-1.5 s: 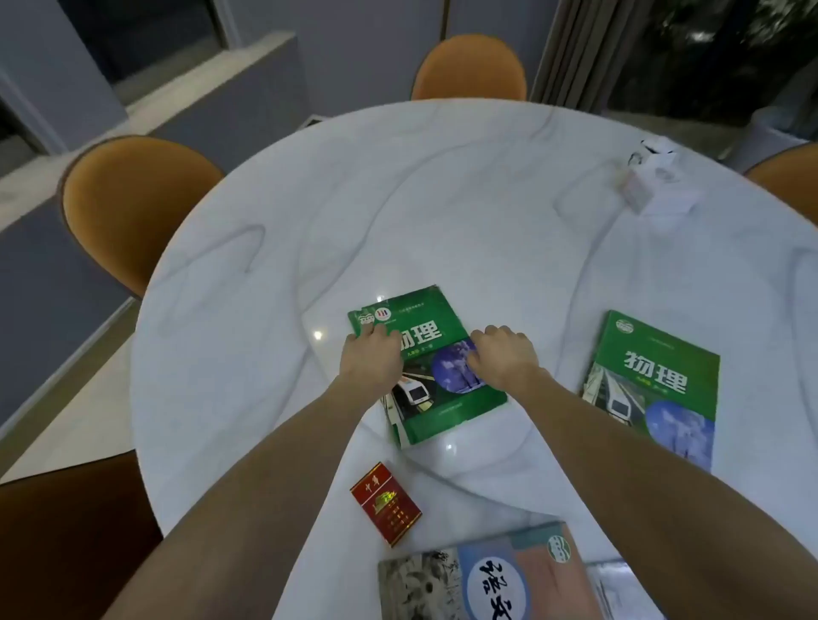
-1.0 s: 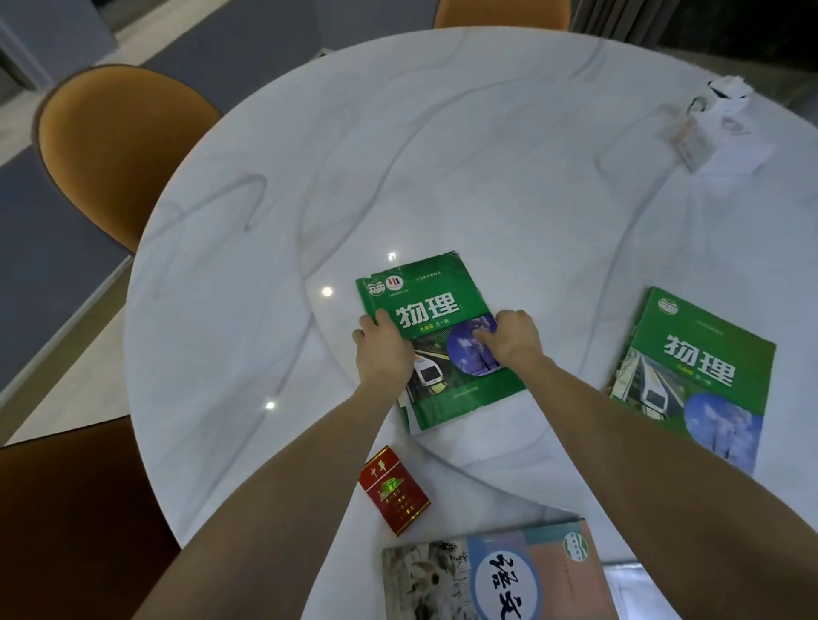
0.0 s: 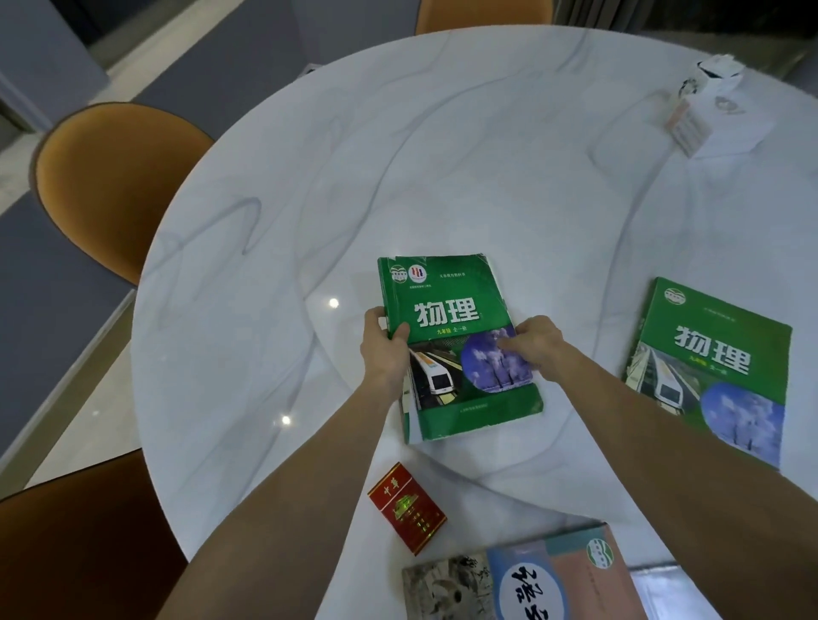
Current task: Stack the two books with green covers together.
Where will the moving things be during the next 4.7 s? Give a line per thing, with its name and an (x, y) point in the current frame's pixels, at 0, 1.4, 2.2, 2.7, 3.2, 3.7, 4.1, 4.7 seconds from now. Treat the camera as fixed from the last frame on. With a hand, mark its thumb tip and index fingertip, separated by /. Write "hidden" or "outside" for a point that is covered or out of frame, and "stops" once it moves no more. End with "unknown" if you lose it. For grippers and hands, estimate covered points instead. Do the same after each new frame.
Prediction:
dark green physics book with round sticker: (458, 344) (534, 370) (539, 360) stops
lighter green physics book: (709, 377) (709, 377) (709, 377) (711, 378) (714, 379) (722, 371) (650, 346) (539, 355)
left hand: (404, 327)/(395, 313) (475, 341)/(469, 331) (631, 348)/(618, 334) (655, 347)/(640, 328) (666, 342)/(652, 329) (666, 336)/(665, 321) (588, 317)/(579, 308) (482, 336)/(470, 327)
right hand: (496, 347)/(507, 350) (597, 377)/(601, 379) (746, 380)/(747, 371) (753, 387)/(781, 389) (742, 386)/(773, 397) (765, 383)/(784, 383) (710, 362)/(717, 348) (597, 358)/(591, 351)

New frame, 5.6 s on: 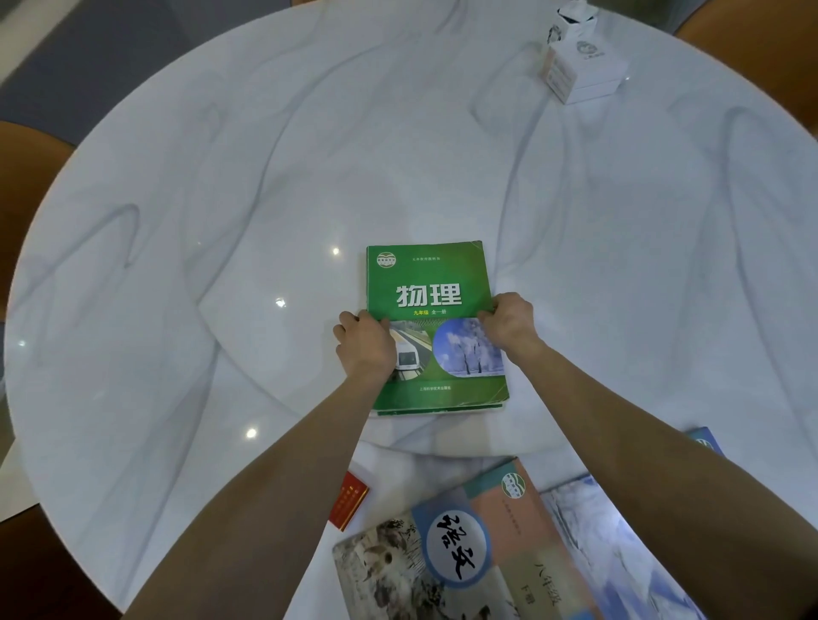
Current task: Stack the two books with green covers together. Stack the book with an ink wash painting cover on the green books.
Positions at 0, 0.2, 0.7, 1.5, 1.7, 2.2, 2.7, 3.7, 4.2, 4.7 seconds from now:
book with ink wash painting cover: (465, 573) (465, 573) (465, 573) (465, 573) (465, 573) (463, 579) (455, 577) (470, 485) (441, 359) (435, 326)
left hand: (379, 318)/(367, 325) (380, 321)/(368, 329) (380, 321)/(367, 328) (454, 423)/(449, 398) (460, 470)/(458, 444) (451, 518)/(446, 480) (450, 523)/(457, 497) (417, 428)/(423, 405) (378, 332)/(374, 316) (381, 307)/(379, 294)
right hand: (488, 311)/(490, 317) (488, 311)/(490, 313) (485, 313)/(491, 315) (531, 437)/(533, 423) (545, 503)/(552, 490) outside outside (558, 503)/(545, 512) (507, 330)/(500, 345) (490, 304)/(502, 321)

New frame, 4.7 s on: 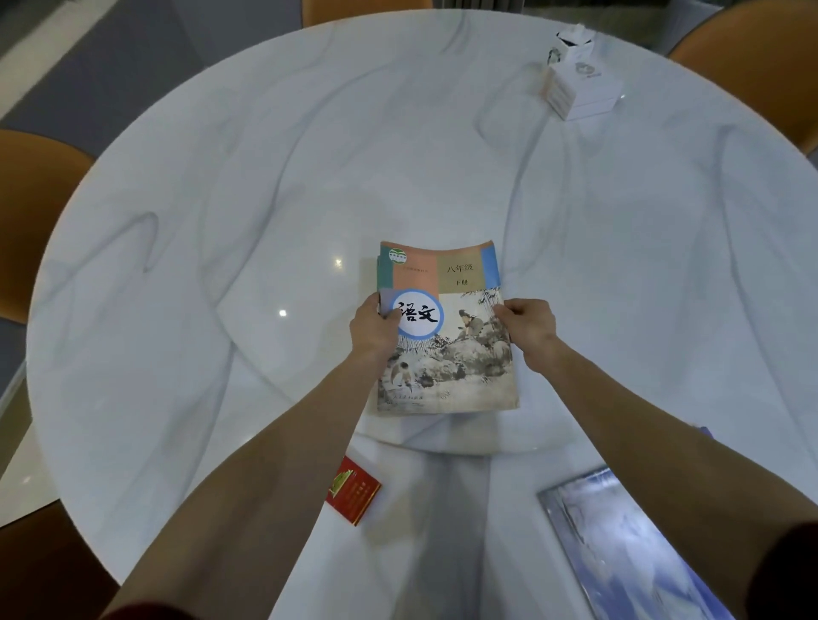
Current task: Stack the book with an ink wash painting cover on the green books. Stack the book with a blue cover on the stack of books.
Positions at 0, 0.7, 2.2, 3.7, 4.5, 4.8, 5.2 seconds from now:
blue chemistry book: (645, 552) (645, 552) (645, 552) (679, 557) (630, 467) (541, 392) (461, 329)
left hand: (392, 310)/(390, 298) (388, 315)/(379, 314) (547, 397)/(545, 378) (634, 491)/(653, 473) (565, 422)/(575, 405) (474, 371)/(480, 360) (399, 326)/(399, 312)
right hand: (497, 308)/(509, 323) (500, 310)/(507, 328) (627, 424)/(625, 425) (708, 611)/(718, 616) (703, 493)/(711, 483) (608, 395)/(615, 389) (517, 315)/(521, 306)

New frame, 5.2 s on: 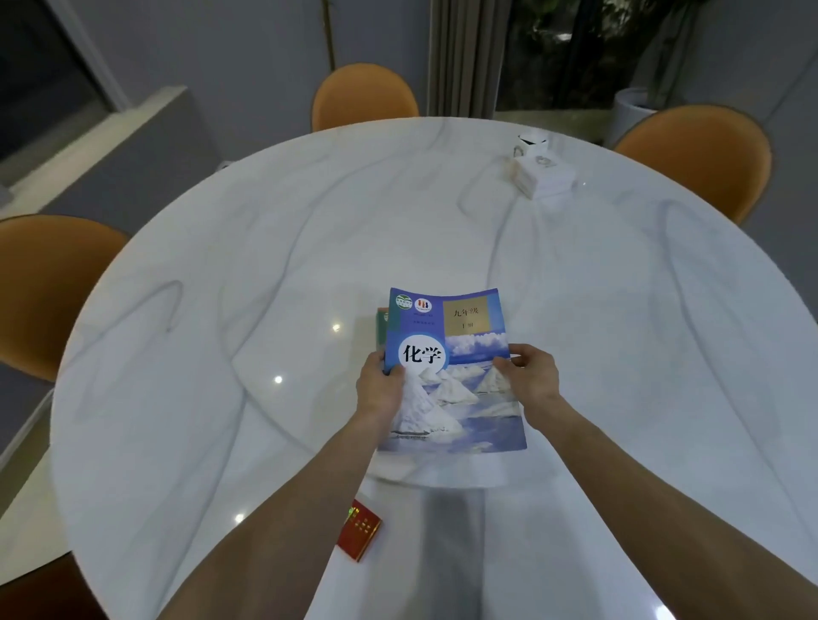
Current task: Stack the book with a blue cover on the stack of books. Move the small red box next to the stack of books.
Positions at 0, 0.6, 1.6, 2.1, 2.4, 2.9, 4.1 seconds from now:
small red box: (357, 528) (357, 528) (357, 528) (357, 528) (357, 528) (338, 529) (402, 481)
left hand: (396, 367)/(396, 356) (383, 376)/(387, 370) (380, 377)/(374, 370) (348, 427)/(343, 401) (326, 486)/(319, 459) (367, 547)/(322, 500) (429, 508)/(396, 433)
right hand: (497, 356)/(501, 349) (484, 354)/(487, 355) (479, 353)/(485, 342) (422, 398)/(420, 384) (373, 463)/(371, 447) (354, 506)/(362, 495) (412, 468)/(416, 460)

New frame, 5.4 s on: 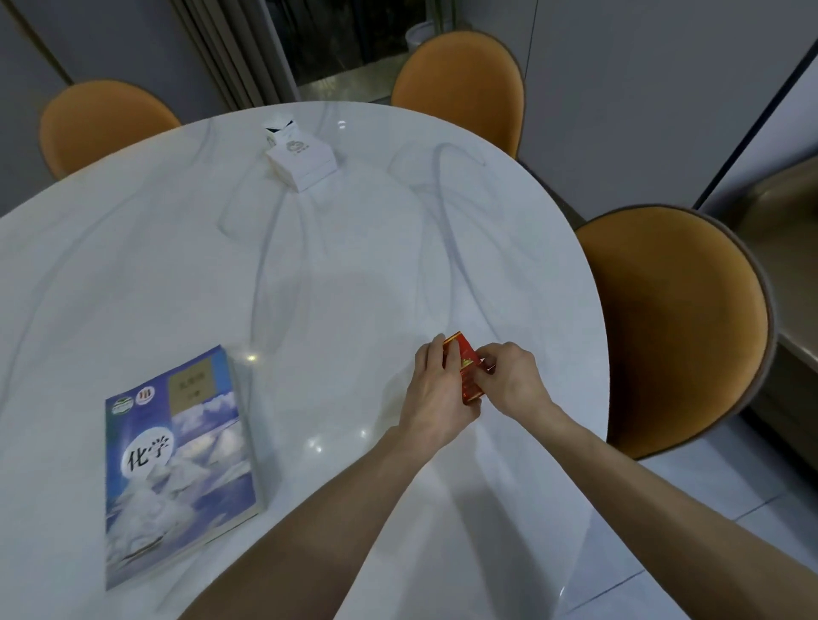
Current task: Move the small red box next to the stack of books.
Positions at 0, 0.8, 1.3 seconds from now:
small red box: (464, 367) (487, 342) (488, 338)
left hand: (476, 396)/(451, 339) (499, 362)/(480, 318) (493, 343)/(479, 317)
right hand: (477, 361)/(473, 356) (508, 340)/(499, 347) (507, 337)/(504, 336)

